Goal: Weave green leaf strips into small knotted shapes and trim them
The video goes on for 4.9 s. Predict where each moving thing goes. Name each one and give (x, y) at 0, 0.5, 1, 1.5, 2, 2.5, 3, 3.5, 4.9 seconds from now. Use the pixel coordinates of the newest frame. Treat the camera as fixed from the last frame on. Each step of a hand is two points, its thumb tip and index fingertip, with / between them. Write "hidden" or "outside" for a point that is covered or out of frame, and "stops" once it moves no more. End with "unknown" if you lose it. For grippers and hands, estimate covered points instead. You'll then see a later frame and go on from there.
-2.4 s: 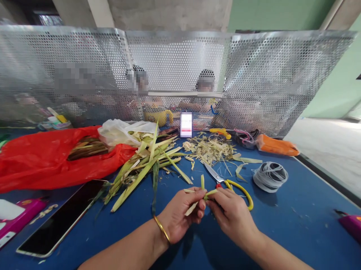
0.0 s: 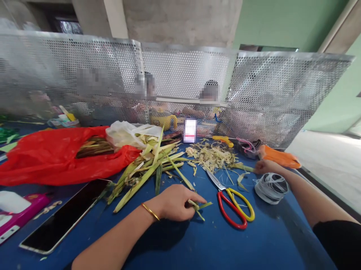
pale flat leaf strip: (250, 169) (251, 141) (194, 158) (196, 168) (199, 169) (200, 169) (200, 167) (201, 172) (206, 186)
pale green leaf strip: (237, 165) (237, 165) (237, 165) (237, 165) (237, 165) (237, 165) (237, 165) hidden (223, 220)
left hand: (192, 210)/(209, 206) (208, 181)/(210, 178) (197, 160)/(197, 163) (199, 167)/(199, 167) (201, 169)/(200, 169) (203, 170)/(200, 169) (202, 168)/(200, 169) (203, 172)/(202, 171) (202, 181)/(201, 188)
right hand: (255, 157)/(259, 167) (261, 151)/(259, 154) (211, 188)/(214, 195) (237, 207)/(228, 193) (204, 238)/(207, 242) (210, 220)/(213, 226) (240, 164)/(241, 163) (235, 159)/(237, 156) (212, 191)/(213, 194)

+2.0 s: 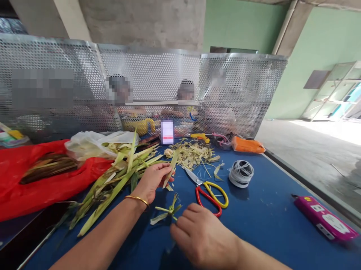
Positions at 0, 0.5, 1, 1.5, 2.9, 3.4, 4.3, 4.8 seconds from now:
pale flat leaf strip: (171, 168) (172, 168) (172, 166) (173, 171) (173, 184) (180, 191) (172, 194) (169, 196)
pale green leaf strip: (214, 159) (214, 159) (214, 159) hidden (192, 213) (193, 214) (196, 195) (213, 170)
left hand: (174, 168)/(174, 168) (176, 169)/(174, 168) (175, 167)/(174, 168) (176, 170)/(176, 170) (173, 179)/(172, 187) (179, 190)/(182, 190) (180, 185)/(179, 189) (175, 181)/(174, 185)
right hand: (176, 235)/(180, 239) (184, 215)/(187, 221) (214, 156)/(215, 155) (210, 153)/(212, 149) (181, 187)/(185, 190) (186, 190)/(184, 194) (217, 195)/(213, 198) (216, 197)/(209, 186)

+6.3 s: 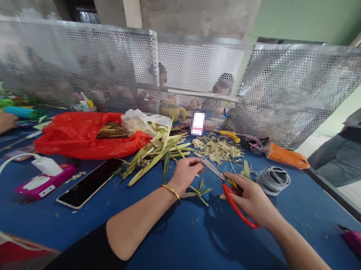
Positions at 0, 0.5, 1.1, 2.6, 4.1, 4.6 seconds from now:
pale flat leaf strip: (199, 167) (200, 165) (201, 167) (209, 172) (212, 167) (212, 166)
red and yellow handled scissors: (227, 182) (227, 185) (235, 179) stops
left hand: (205, 165)/(206, 168) (207, 166)/(207, 168) (209, 166)/(207, 167) (209, 163)/(208, 168) (219, 173)/(213, 180) (216, 173)/(212, 181)
right hand: (222, 193)/(221, 174) (223, 196)/(219, 179) (230, 186)/(227, 176) (211, 175)/(212, 178) (218, 181)/(212, 180) (217, 179)/(212, 180)

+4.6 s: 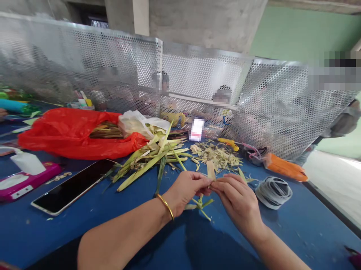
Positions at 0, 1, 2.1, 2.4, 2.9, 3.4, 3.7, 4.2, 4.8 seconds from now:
pale flat leaf strip: (211, 173) (214, 174) (213, 172) (211, 171) (213, 172) (213, 173) (214, 172) (216, 178) (215, 175)
right hand: (216, 186)/(211, 188) (217, 183)/(217, 186) (216, 181)/(222, 183) (219, 184)/(212, 182) (222, 185)/(212, 184) (220, 185)/(212, 187) (218, 181)/(216, 186) (217, 183)/(218, 187) (215, 182)/(221, 186)

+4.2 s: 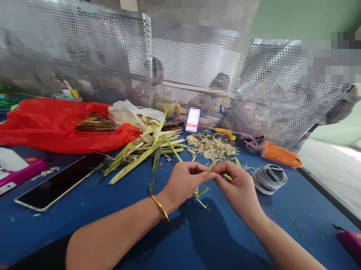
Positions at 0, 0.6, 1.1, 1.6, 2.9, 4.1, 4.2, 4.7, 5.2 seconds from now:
pale flat leaf strip: (212, 167) (211, 164) (207, 160) (208, 161) (211, 164) (208, 160) (208, 160) (209, 164) (205, 164)
left hand: (215, 174)/(212, 176) (209, 168)/(208, 177) (208, 166)/(206, 175) (208, 168)/(206, 176) (213, 172)/(212, 173) (209, 167)/(207, 170) (209, 167)/(208, 171) (211, 171)/(209, 174) (207, 167)/(205, 175)
right hand: (212, 172)/(214, 176) (211, 171)/(217, 175) (214, 173)/(208, 170) (217, 174)/(206, 173) (212, 169)/(213, 175) (213, 170)/(211, 172) (213, 169)/(212, 171) (212, 170)/(214, 171) (214, 173)/(207, 169)

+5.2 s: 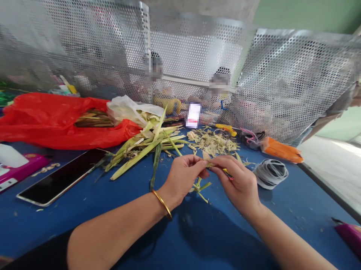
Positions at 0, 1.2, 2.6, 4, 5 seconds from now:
right hand: (216, 168)/(209, 164) (217, 169)/(205, 167) (216, 166)/(218, 168) (216, 166)/(213, 169) (217, 164)/(221, 159)

